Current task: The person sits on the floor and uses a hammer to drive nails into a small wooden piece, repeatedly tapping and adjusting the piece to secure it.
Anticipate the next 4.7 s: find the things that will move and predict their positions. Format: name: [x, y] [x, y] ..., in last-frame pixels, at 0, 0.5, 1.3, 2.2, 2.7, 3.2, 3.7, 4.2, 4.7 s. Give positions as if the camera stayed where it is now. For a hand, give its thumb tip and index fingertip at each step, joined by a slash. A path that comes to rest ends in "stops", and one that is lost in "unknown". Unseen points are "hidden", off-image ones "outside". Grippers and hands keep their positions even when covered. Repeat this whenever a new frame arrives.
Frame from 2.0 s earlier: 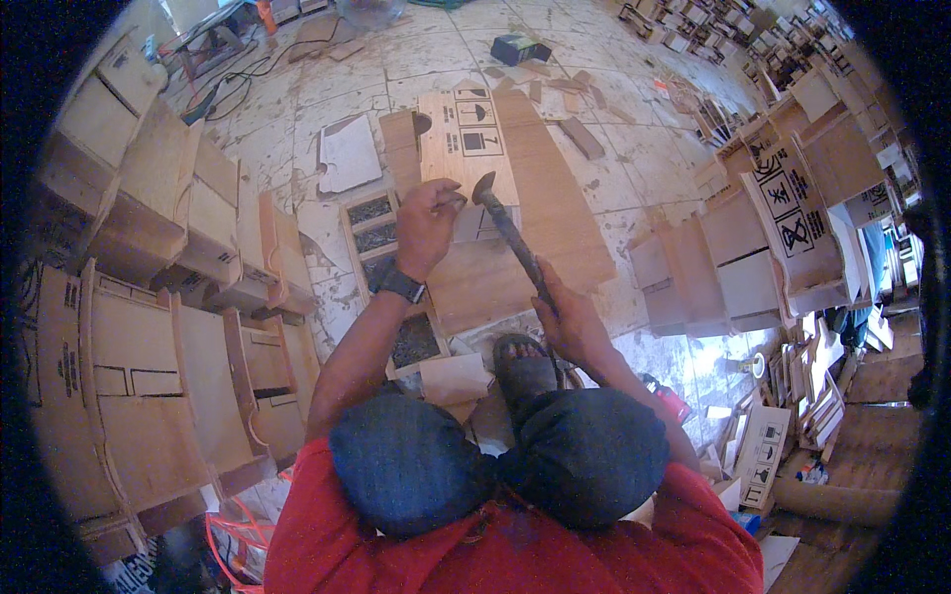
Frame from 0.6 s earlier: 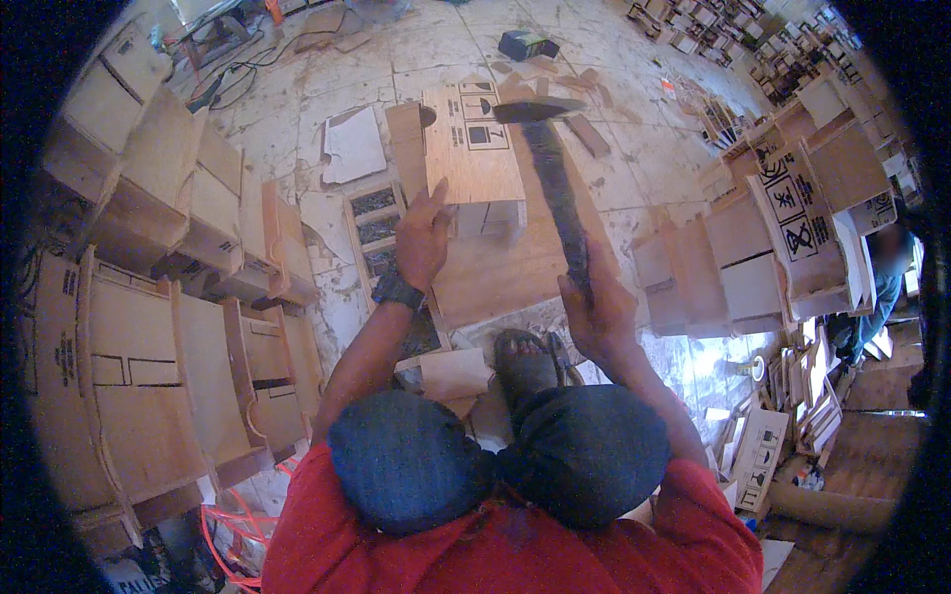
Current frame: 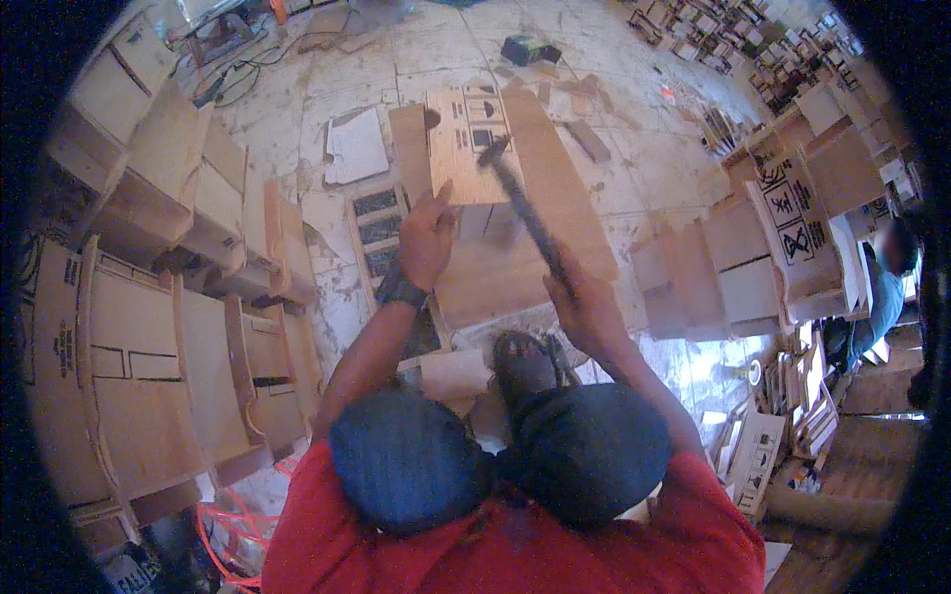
dark-handled hammer: [528, 215] [521, 222] [549, 240] [520, 232] [520, 233] [517, 228] [517, 227] [532, 201] [510, 220]
left hand: [450, 214]/[450, 183] [448, 213]/[451, 183] [411, 335]/[412, 332] [445, 203]/[438, 188] [451, 188]/[451, 170] [457, 196]/[457, 175] [452, 198]/[446, 169] [448, 202]/[430, 166] [450, 202]/[430, 167]
right hand: [551, 287]/[563, 240] [546, 291]/[554, 249] [560, 303]/[573, 265] [538, 294]/[546, 253] [536, 296]/[544, 255] [538, 292]/[545, 247] [539, 292]/[545, 248] [542, 278]/[549, 228] [537, 280]/[541, 234]

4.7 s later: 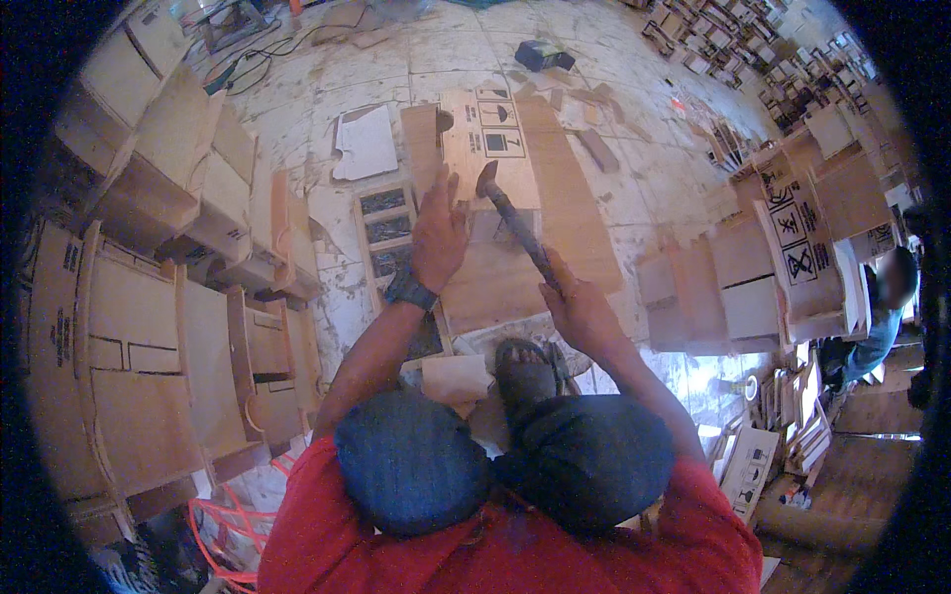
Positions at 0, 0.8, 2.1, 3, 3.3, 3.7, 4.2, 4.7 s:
dark-handled hammer: [520, 227] [516, 232] [577, 240] stops
plywood box with printed symbols: [487, 160] [487, 160] [515, 202] [492, 170] stops
small square plywood panel: [455, 379] [455, 379] [455, 379] [455, 379] [455, 377] [449, 380] [483, 350] [506, 330]
left hand: [460, 206]/[442, 170] [460, 203]/[444, 169] [459, 257]/[444, 216] [390, 252]/[390, 243] [432, 368]/[427, 350] [405, 355]/[401, 344] [458, 323]/[446, 328] [348, 275]/[341, 275]
right hand: [545, 289]/[550, 243] [534, 296]/[539, 255] [567, 93]/[542, 105] [536, 180]/[526, 185] [492, 363]/[487, 347] [478, 381]/[472, 364] [508, 343]/[500, 340] [531, 335]/[527, 328]

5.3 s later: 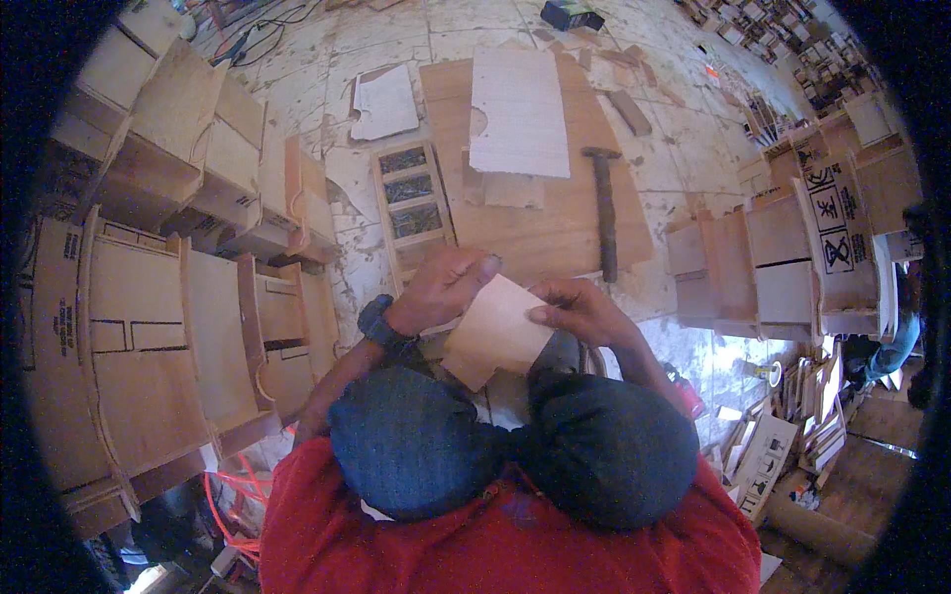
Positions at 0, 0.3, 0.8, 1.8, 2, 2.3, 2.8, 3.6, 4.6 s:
small square plywood panel: [499, 325] [498, 324] [583, 214] [520, 204] [516, 208] [514, 209] [514, 209] [504, 193] [504, 193]
left hand: [492, 264]/[479, 283] [463, 271]/[462, 285] [377, 290]/[349, 259] [532, 192]/[569, 159] [533, 191]/[569, 165] [537, 189]/[569, 165] [542, 187]/[566, 165] [450, 283]/[450, 268] [426, 305]/[425, 299]
right hand: [533, 318]/[521, 308] [533, 317]/[522, 308] [581, 236]/[585, 219] [542, 210]/[541, 200] [542, 210]/[541, 201] [538, 211]/[541, 198] [539, 209]/[537, 198] [593, 255]/[614, 240] [598, 275]/[612, 260]

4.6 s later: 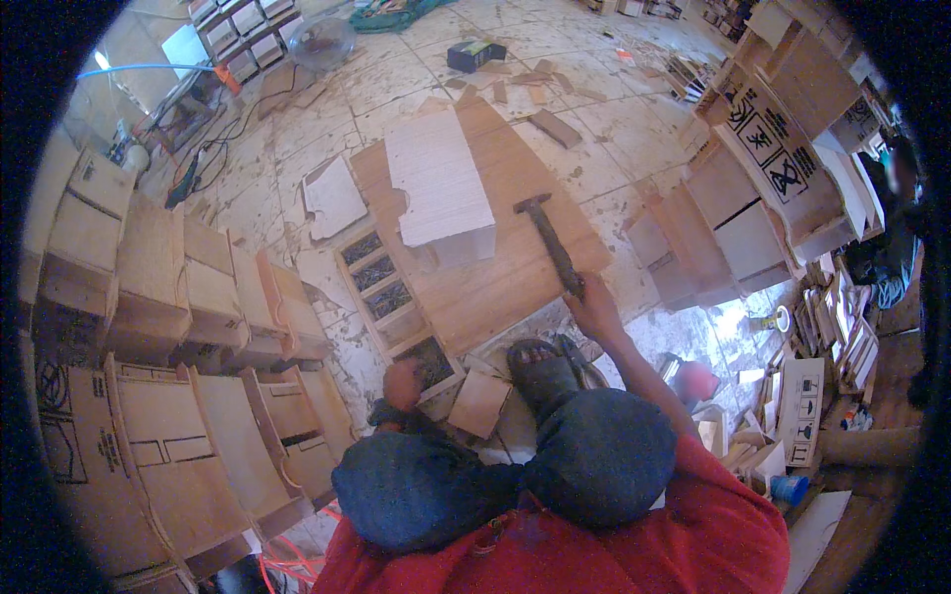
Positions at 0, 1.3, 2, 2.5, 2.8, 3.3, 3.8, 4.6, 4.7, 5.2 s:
dark-handled hammer: [554, 247] [546, 238] [521, 181] [513, 177] [509, 173] [533, 205] [526, 250] [523, 253] [520, 250] [566, 273]
left hand: [422, 372]/[420, 367] [482, 230]/[486, 210] [469, 239]/[476, 206] [473, 241]/[473, 210] [471, 240]/[473, 210] [467, 243]/[474, 209] [467, 240]/[472, 205] [470, 235]/[476, 206] [470, 235]/[475, 206] [427, 325]/[420, 309]
right hand: [568, 296]/[577, 277] [578, 307]/[585, 272] [513, 225]/[519, 218] [493, 219]/[498, 209] [492, 220]/[499, 213] [548, 268]/[556, 244] [575, 304]/[575, 258] [574, 305]/[572, 263] [573, 305]/[572, 263] [582, 318]/[591, 290]

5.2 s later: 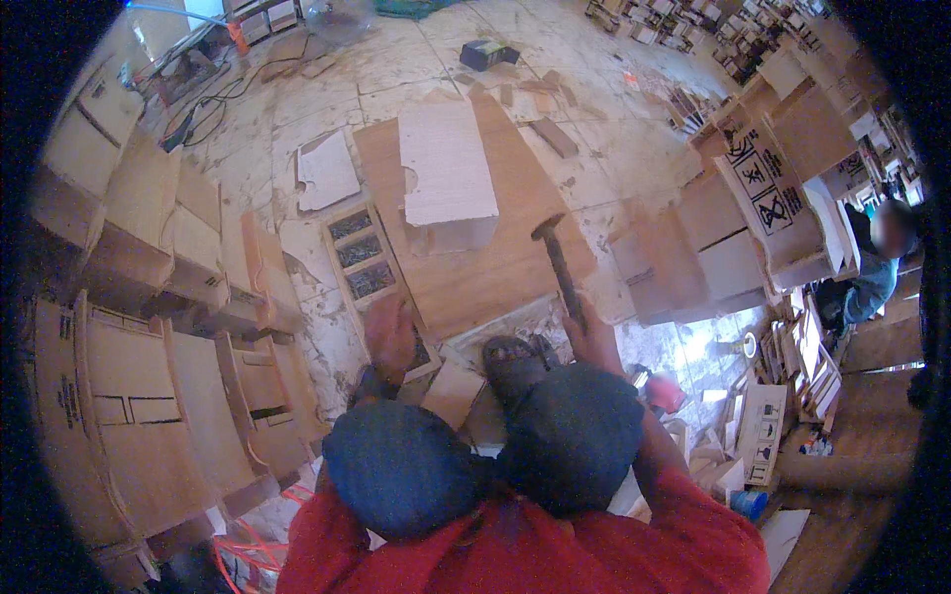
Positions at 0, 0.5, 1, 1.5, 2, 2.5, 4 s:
dark-handled hammer: [562, 272] [552, 288] [551, 285] [545, 255] [509, 249] [512, 220] [536, 227]
left hand: [410, 310]/[405, 293] [395, 352]/[395, 350] [400, 356]/[397, 354] [416, 294]/[413, 284] [442, 220]/[446, 214] [440, 224]/[446, 216] [438, 227]/[444, 211]
right hand: [564, 319]/[575, 294] [556, 337]/[567, 311] [557, 334]/[566, 309] [552, 315]/[563, 280] [531, 311]/[536, 272] [542, 299]/[550, 247] [547, 285]/[552, 259]

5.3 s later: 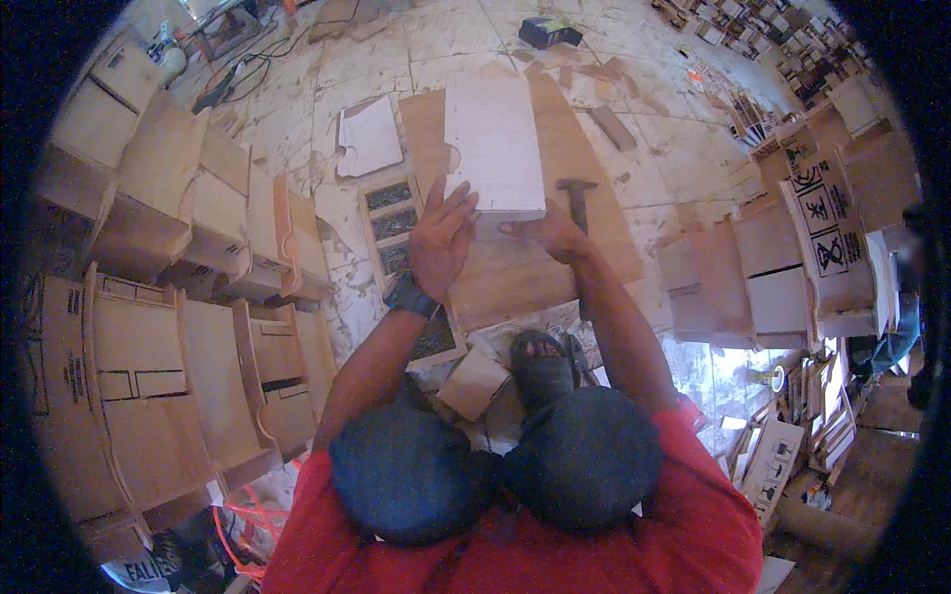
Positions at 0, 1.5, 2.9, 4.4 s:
dark-handled hammer: [580, 238] [541, 230] [548, 219] [596, 281]
left hand: [465, 223]/[475, 198] [469, 218]/[485, 200] [470, 219]/[469, 183] [445, 193]/[440, 178]
right hand: [503, 233]/[501, 206] [578, 286]/[582, 236] [566, 294]/[573, 248] [587, 323]/[608, 292]

